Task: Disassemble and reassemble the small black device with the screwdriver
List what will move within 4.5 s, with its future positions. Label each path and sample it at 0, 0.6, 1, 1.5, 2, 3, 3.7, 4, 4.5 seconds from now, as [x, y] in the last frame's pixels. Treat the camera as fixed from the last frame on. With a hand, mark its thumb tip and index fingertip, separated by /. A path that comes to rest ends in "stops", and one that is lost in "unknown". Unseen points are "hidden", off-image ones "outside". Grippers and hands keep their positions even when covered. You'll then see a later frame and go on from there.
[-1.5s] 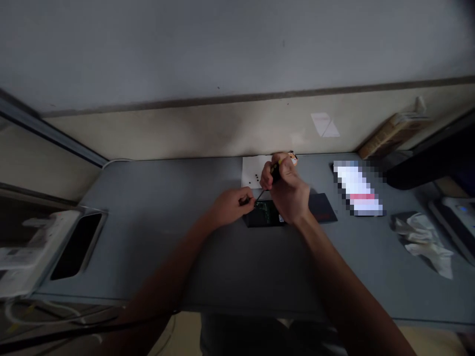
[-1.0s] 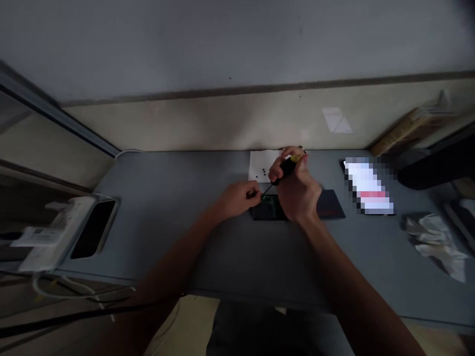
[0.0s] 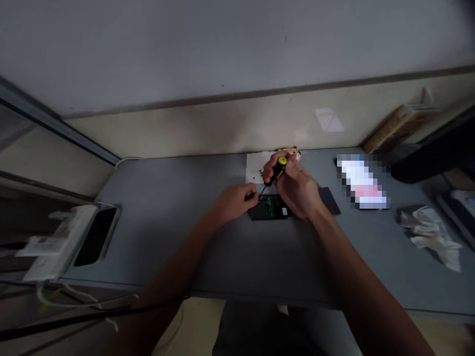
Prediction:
black and yellow screwdriver: [275, 173] [277, 172] [273, 173] [282, 171] [279, 171] [280, 171] [296, 166] [331, 157] [355, 162]
left hand: [255, 198]/[252, 202] [254, 198]/[251, 202] [254, 197]/[250, 201] [254, 197]/[249, 201] [254, 197]/[250, 202] [254, 196]/[249, 202] [261, 196]/[260, 199] [258, 189]/[261, 191] [282, 171]/[281, 173]
right hand: [289, 146]/[277, 163] [296, 143]/[279, 159] [290, 149]/[279, 163] [291, 153]/[285, 165] [287, 157]/[279, 166] [287, 156]/[278, 168] [313, 145]/[298, 159] [375, 125]/[346, 147] [412, 131]/[368, 152]

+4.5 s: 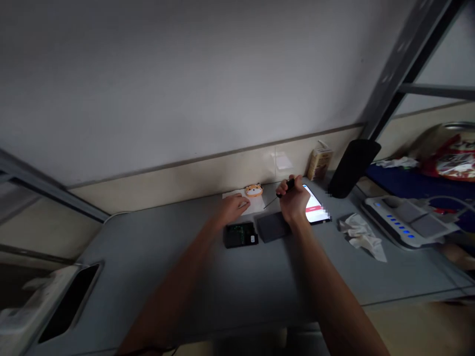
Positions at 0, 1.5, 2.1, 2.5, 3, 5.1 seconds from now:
black and yellow screwdriver: [284, 191] hidden [268, 214] [268, 213] [269, 208] [266, 215]
green circuit board: [244, 233] [267, 275] [261, 262] stops
left hand: [248, 204]/[249, 206] [273, 294]/[275, 265] [228, 230]/[233, 222] [222, 230]/[226, 235] [222, 228]/[228, 230] unknown
right hand: [301, 170]/[292, 183] [297, 157]/[303, 161] [262, 212]/[261, 212] [260, 211]/[261, 212] [260, 207]/[261, 209] [256, 213]/[256, 216]

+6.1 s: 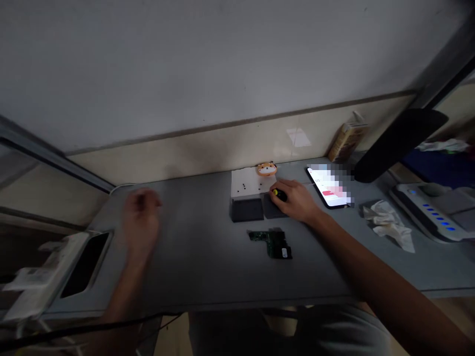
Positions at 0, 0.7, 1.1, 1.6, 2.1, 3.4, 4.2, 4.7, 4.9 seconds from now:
black and yellow screwdriver: [281, 195] [283, 195] [280, 196] [286, 189] [282, 196] [282, 197] [278, 204] [303, 255] [288, 243]
green circuit board: [275, 242] [275, 242] [275, 242] [275, 242] [275, 242] [275, 242] [275, 242] [278, 247] [267, 230]
left hand: [175, 192]/[182, 194] [231, 204]/[229, 210] [229, 204]/[223, 212] [227, 200]/[224, 213] [230, 202]/[227, 215] [233, 205]/[229, 215] [230, 202]/[225, 215] [228, 206]/[230, 209] [226, 209]/[231, 207]
right hand: [270, 193]/[269, 196] [270, 191]/[269, 195] [269, 192]/[269, 196] [275, 186]/[275, 190] [272, 191]/[270, 196] [269, 196]/[269, 200] [266, 205]/[265, 206] [281, 263]/[279, 252] [270, 243]/[268, 234]

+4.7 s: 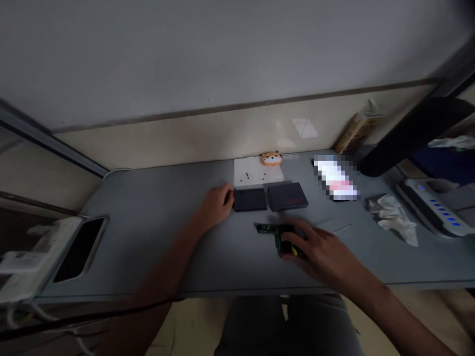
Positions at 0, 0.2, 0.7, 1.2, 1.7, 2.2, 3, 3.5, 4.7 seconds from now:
black and yellow screwdriver: [308, 246] [294, 233] [269, 198] [271, 200] [272, 201] [290, 179] [292, 171] [290, 172] [289, 176]
green circuit board: [282, 237] [272, 220] [251, 194] [253, 196] [253, 200] [259, 200] stops
left hand: [231, 195]/[233, 198] [229, 198]/[234, 196] [230, 198]/[235, 195] [231, 198]/[238, 195] [232, 197]/[236, 195] [253, 196]/[254, 181] [264, 211]/[266, 190] [262, 208]/[265, 189] [251, 189]/[251, 190]
right hand: [285, 253]/[284, 242] [275, 233]/[273, 224] [258, 205]/[253, 197] [257, 204]/[254, 198] [261, 212]/[254, 193] [278, 177]/[273, 172] [294, 154]/[288, 173] [298, 155]/[287, 172] [299, 151]/[288, 173]

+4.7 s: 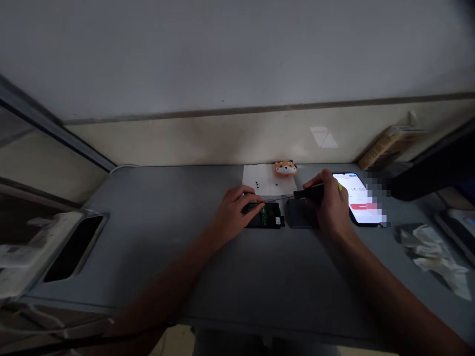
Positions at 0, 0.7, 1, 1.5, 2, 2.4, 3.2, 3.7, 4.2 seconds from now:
left hand: [261, 202]/[260, 202] [264, 205]/[263, 205] [267, 205]/[265, 206] [271, 227]/[275, 202] [271, 226]/[276, 202] [271, 226]/[275, 203] [269, 218]/[269, 211] [268, 214]/[267, 213] [271, 229]/[274, 202]
right hand: [324, 165]/[306, 188] [319, 169]/[304, 194] [326, 165]/[312, 178] [308, 178]/[305, 190] [302, 182]/[300, 192] [297, 185]/[298, 193] [311, 181]/[306, 192] [315, 178]/[309, 191] [300, 186]/[300, 194]

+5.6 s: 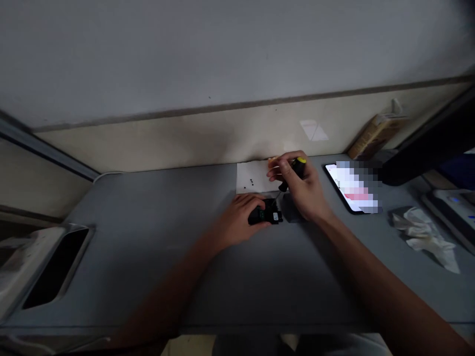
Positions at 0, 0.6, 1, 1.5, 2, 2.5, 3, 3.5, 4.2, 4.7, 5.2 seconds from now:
black and yellow screwdriver: [290, 177] [294, 177] [291, 176] [299, 173] [298, 175] [299, 176] [305, 179] [306, 178] [294, 175] [306, 174] [305, 170]
left hand: [267, 222]/[264, 213] [269, 221]/[269, 211] [269, 220]/[269, 210] [268, 218]/[269, 210] [267, 219]/[268, 210] [267, 219]/[268, 210] [267, 219]/[269, 210] [268, 219]/[268, 210] [269, 218]/[270, 210] [267, 218]/[270, 209] [255, 199]/[259, 192]
right hand: [279, 161]/[283, 168] [299, 156]/[300, 172] [309, 148]/[296, 167] [315, 146]/[292, 163] [312, 146]/[290, 161] [317, 144]/[291, 160] [305, 160]/[300, 175] [297, 163]/[302, 176] [313, 149]/[289, 167] [309, 149]/[303, 171] [314, 146]/[300, 167]

